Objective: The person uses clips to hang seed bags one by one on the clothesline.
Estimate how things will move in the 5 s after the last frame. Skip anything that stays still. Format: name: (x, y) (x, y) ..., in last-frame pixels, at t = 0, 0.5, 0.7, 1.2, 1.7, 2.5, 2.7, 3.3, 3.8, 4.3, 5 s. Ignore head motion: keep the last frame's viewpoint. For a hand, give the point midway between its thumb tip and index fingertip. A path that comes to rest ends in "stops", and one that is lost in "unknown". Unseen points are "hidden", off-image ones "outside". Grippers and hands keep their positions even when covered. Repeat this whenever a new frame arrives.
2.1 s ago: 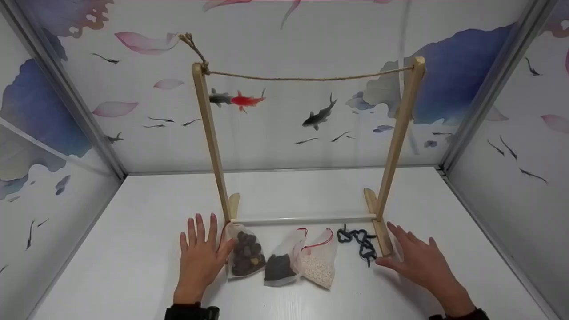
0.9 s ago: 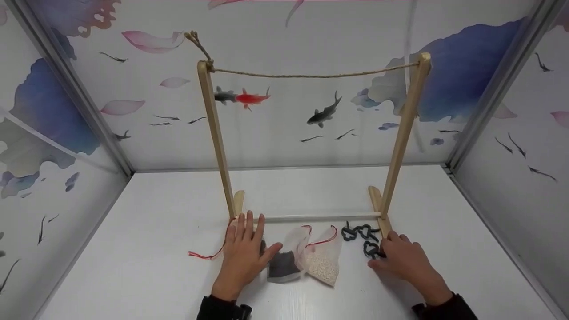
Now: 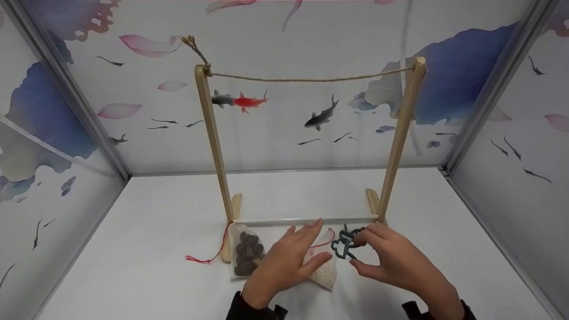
mesh bag of beige seeds: (324, 268) (324, 268) (324, 268) (324, 268) (324, 268) (324, 268) (324, 268) (324, 268) (327, 260) (328, 264) (333, 250)
dark green clip: (343, 248) (336, 256) (334, 257) (330, 251) (327, 245) (338, 236) (340, 235) (344, 234) (345, 232) (346, 233) (354, 227)
left hand: (329, 236) (344, 256) (341, 258) (337, 252) (334, 249) (324, 240) (317, 242) (314, 250) (314, 254) (315, 254) (326, 240)
right hand: (356, 256) (349, 261) (347, 259) (344, 255) (340, 245) (347, 235) (348, 234) (354, 233) (355, 232) (354, 234) (364, 229)

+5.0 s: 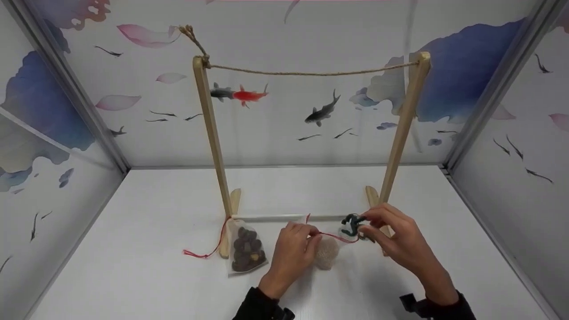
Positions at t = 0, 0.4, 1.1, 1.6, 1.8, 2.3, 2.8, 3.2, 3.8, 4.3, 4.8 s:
mesh bag of beige seeds: (331, 248) (340, 227) (357, 151) (345, 117) (344, 111) (350, 108) (355, 110) (355, 114) (352, 119) (355, 119) (358, 121)
dark green clip: (353, 224) (369, 193) (390, 78) (396, 59) (397, 62) (392, 74) (389, 78) (377, 84) (368, 89) stops
left hand: (324, 237) (335, 213) (351, 140) (336, 110) (333, 105) (338, 100) (348, 102) (352, 102) (346, 113) (343, 124) (341, 150)
right hand: (362, 226) (384, 195) (411, 80) (415, 56) (414, 59) (406, 71) (403, 75) (386, 81) (371, 95) (371, 107) (365, 143)

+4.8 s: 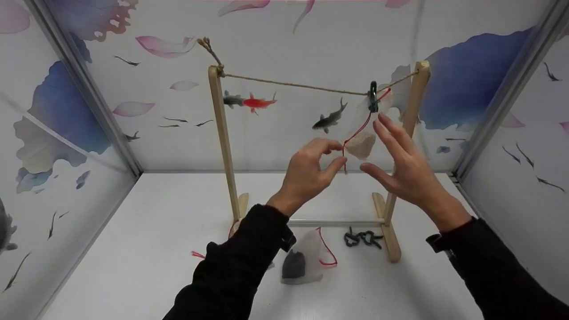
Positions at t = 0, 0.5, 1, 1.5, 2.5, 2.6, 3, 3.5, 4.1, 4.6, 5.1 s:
dark green clip: (369, 238) (369, 238) (369, 238) (369, 238) (367, 238) (366, 238) (367, 241) (360, 238) (330, 254) (327, 262) (327, 261)
left hand: (348, 156) (347, 202) (313, 224) (316, 227) (324, 260) (324, 261) (321, 262) (318, 259) (330, 257) (332, 263) (333, 263)
right hand: (372, 149) (375, 194) (375, 208) (372, 227) (372, 249) (372, 249) (375, 251) (371, 247) (344, 258) (339, 265) (340, 263)

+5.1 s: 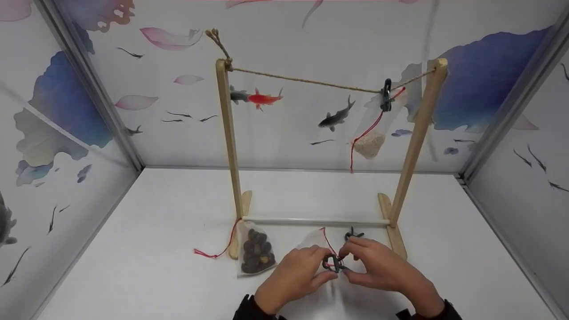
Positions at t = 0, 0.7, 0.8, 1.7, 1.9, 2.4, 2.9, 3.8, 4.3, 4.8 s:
mesh bag of black seeds: (316, 241) (316, 241) (316, 241) (316, 241) (316, 241) (316, 241) (316, 241) (308, 256) (306, 255) (311, 253)
dark green clip: (333, 263) (333, 253) (333, 253) (338, 256) (339, 258) (346, 250) stops
left hand: (339, 264) (336, 255) (336, 255) (342, 259) (342, 259) (326, 246) (306, 254) (305, 262) (306, 263) (309, 260)
right hand: (345, 265) (343, 253) (343, 253) (351, 261) (353, 262) (357, 257) stops

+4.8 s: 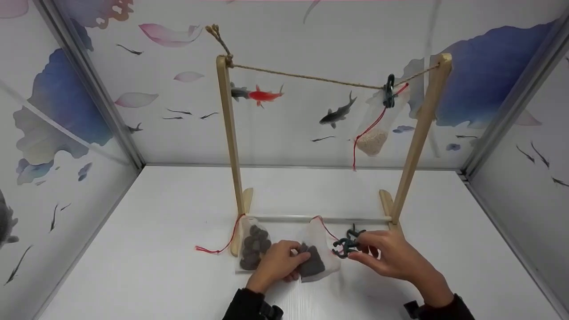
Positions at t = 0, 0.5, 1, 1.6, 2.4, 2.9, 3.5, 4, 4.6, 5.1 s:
mesh bag of black seeds: (316, 252) (309, 217) (304, 171) (317, 123) (319, 118) (328, 118) stops
dark green clip: (345, 247) (352, 234) (356, 196) (370, 86) (346, 93) stops
left hand: (311, 257) (304, 226) (295, 180) (305, 135) (310, 128) (321, 128) (323, 133) (316, 135) (308, 150) (314, 187)
right hand: (359, 255) (365, 243) (375, 204) (396, 99) (371, 94) (364, 98) (360, 97) (362, 97) (372, 138) (368, 184)

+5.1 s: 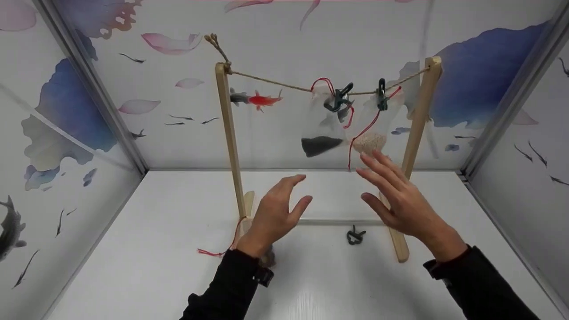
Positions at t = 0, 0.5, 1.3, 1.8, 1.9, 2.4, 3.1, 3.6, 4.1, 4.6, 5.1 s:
dark green clip: (356, 236) (356, 236) (353, 238) (350, 249) (349, 249) (345, 253) (329, 256) (322, 260) (321, 261) (321, 258) (316, 246)
left hand: (312, 189) (321, 232) (325, 249) (321, 256) (321, 257) (318, 263) (324, 257) (329, 261) (328, 263) (327, 259) (322, 246)
right hand: (364, 185) (357, 223) (358, 243) (356, 248) (357, 250) (355, 256) (341, 258) (336, 262) (336, 263) (334, 258) (333, 248)

